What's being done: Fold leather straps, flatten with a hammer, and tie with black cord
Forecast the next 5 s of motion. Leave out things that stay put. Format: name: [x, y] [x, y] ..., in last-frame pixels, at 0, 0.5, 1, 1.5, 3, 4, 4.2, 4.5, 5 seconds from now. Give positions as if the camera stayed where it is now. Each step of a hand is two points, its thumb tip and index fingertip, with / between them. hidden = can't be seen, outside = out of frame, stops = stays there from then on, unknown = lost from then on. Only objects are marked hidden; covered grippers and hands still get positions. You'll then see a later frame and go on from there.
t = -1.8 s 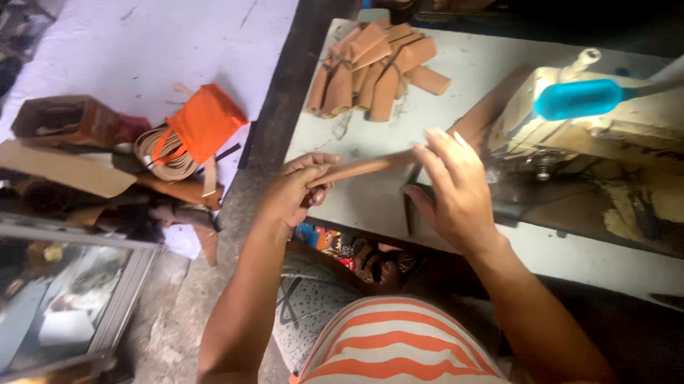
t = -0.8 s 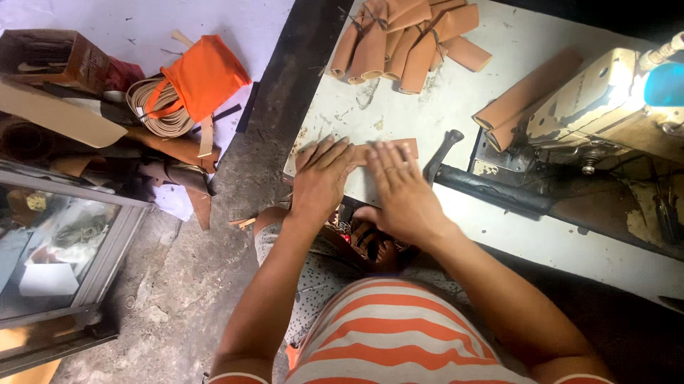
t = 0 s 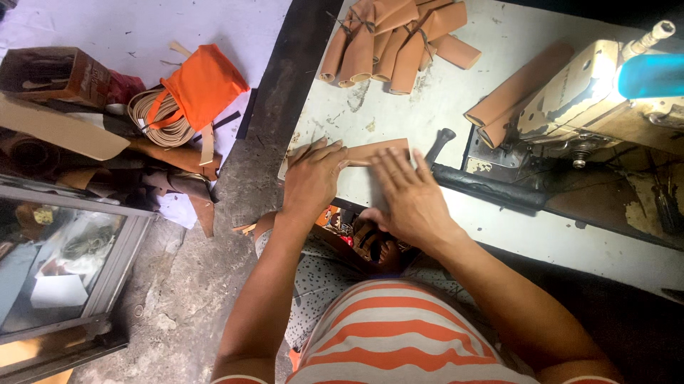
tan folded leather strap: [353, 156] [354, 157] [354, 155] [360, 169] [347, 147] stops
left hand: [347, 160]/[347, 152] [346, 165]/[348, 152] [363, 169]/[357, 152] [356, 169]/[357, 172] [341, 154]/[333, 141] [345, 144]/[340, 147] [347, 143]/[341, 146] [347, 146]/[344, 146] [344, 147]/[345, 145]
right hand: [357, 212]/[375, 159] [362, 203]/[381, 151] [388, 184]/[379, 149] [369, 164]/[371, 169] [348, 195]/[361, 143] stops

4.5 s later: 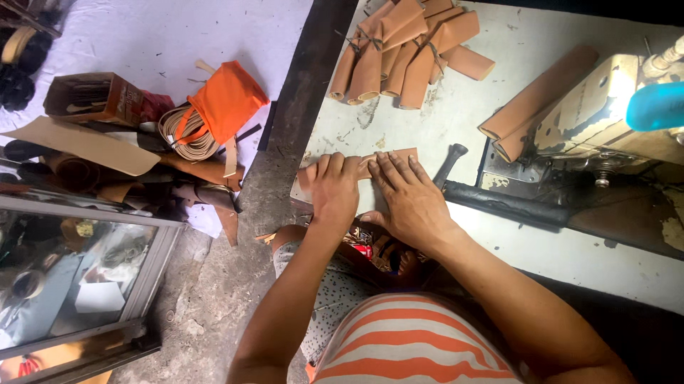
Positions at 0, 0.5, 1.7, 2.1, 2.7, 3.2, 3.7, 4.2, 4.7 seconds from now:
tan folded leather strap: [363, 166] [364, 167] [364, 168] [367, 169] [369, 170] [361, 177] [360, 183] [366, 213] [345, 223]
left hand: [359, 166]/[355, 166] [355, 167]/[356, 166] [357, 175]/[357, 176] [367, 172]/[357, 179] [367, 179]/[363, 186] [367, 209]/[360, 191] [360, 216]/[352, 199] [368, 223]/[371, 202] [351, 227]/[347, 221]
right hand: [357, 220]/[371, 165] [356, 218]/[371, 163] [364, 218]/[366, 159] [366, 219]/[367, 159] [367, 213]/[369, 161] [381, 206]/[364, 175] [367, 170]/[376, 164] [347, 231]/[324, 215] [363, 224]/[387, 151]

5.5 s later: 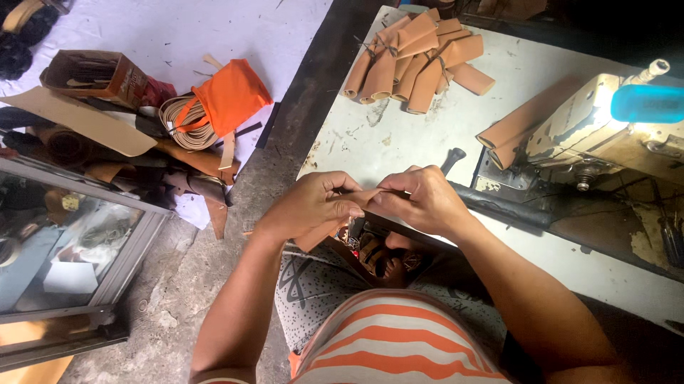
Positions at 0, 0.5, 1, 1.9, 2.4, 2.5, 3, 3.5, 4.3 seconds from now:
tan folded leather strap: [361, 198] [373, 175] [377, 171] [389, 171] [386, 184] [386, 184] [378, 163] [364, 167] [310, 201]
left hand: [364, 210]/[366, 198] [375, 176]/[368, 172] [372, 190]/[378, 170] [368, 169]/[378, 172] [371, 183]/[375, 185] [372, 186]/[378, 185] [364, 168]/[372, 168] [355, 188]/[348, 159] [321, 208]/[322, 215]
right hand: [378, 200]/[376, 203] [388, 176]/[381, 182] [384, 232]/[386, 166] [398, 192]/[399, 167] [402, 194]/[401, 180] [402, 191]/[400, 183] [390, 189]/[383, 164] [366, 208]/[371, 166] [348, 253]/[322, 213]

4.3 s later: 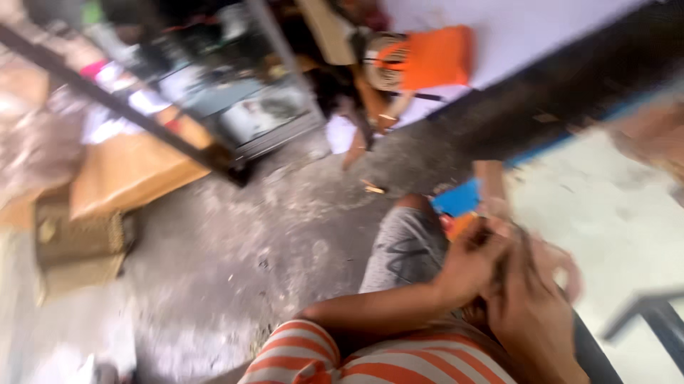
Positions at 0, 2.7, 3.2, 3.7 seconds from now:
tan folded leather strap: [496, 213] hidden hidden [589, 239]
left hand: [498, 226]/[495, 233] [494, 286]/[498, 295] [515, 277]/[509, 280] [579, 246]/[567, 246]

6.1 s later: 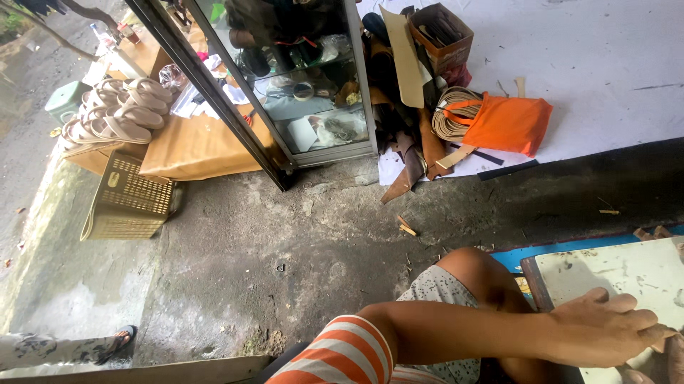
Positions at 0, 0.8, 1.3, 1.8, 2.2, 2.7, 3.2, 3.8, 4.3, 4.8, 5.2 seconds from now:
tan folded leather strap: [663, 343] outside outside outside outside outside outside outside [681, 349] [672, 347] [683, 351]
left hand: [633, 343]/[668, 329] [639, 344]/outside [631, 341]/outside [633, 338]/outside [644, 346]/[678, 352] [647, 354]/[678, 351] [644, 355]/[671, 348] [644, 353]/[669, 349] [640, 356]/[645, 347] [621, 353]/[628, 342] [630, 354]/[667, 352]

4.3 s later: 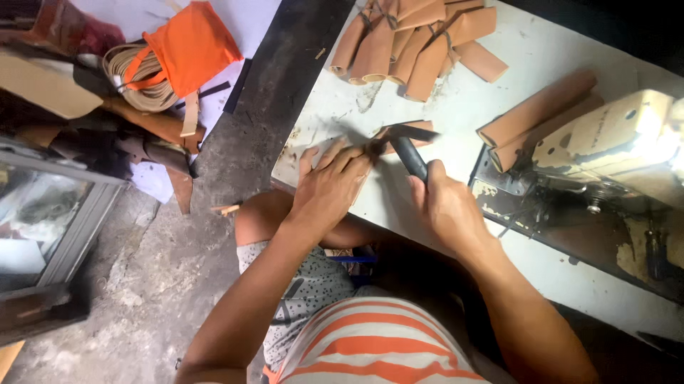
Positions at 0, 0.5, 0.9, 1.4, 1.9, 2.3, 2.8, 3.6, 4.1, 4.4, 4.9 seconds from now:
tan folded leather strap: [374, 147] [373, 147] [376, 147] [378, 161] [381, 160] [381, 157] [376, 151] [376, 158] [380, 151] [385, 158] [346, 152]
black hammer: [415, 164] [435, 157] [417, 151] [455, 146] [427, 179] [419, 163] [431, 134] [421, 159] [425, 171] [441, 180] [460, 212]
left hand: [365, 175]/[363, 165] [361, 180]/[358, 169] [362, 177]/[372, 156] [363, 162]/[376, 157] [391, 180]/[376, 159] [397, 192]/[380, 161] [393, 193]/[382, 165] [389, 195]/[382, 168] [389, 193]/[372, 151] [398, 188]/[378, 148] [343, 171]/[339, 147]
right hand: [418, 183]/[436, 186] [419, 176]/[435, 176] [417, 170]/[433, 172] [442, 169]/[457, 172] [427, 195]/[440, 198] [431, 174]/[448, 165] [413, 160]/[430, 160] [412, 178]/[432, 177] [422, 190]/[441, 192] [438, 198]/[455, 199] [472, 226]/[477, 203]

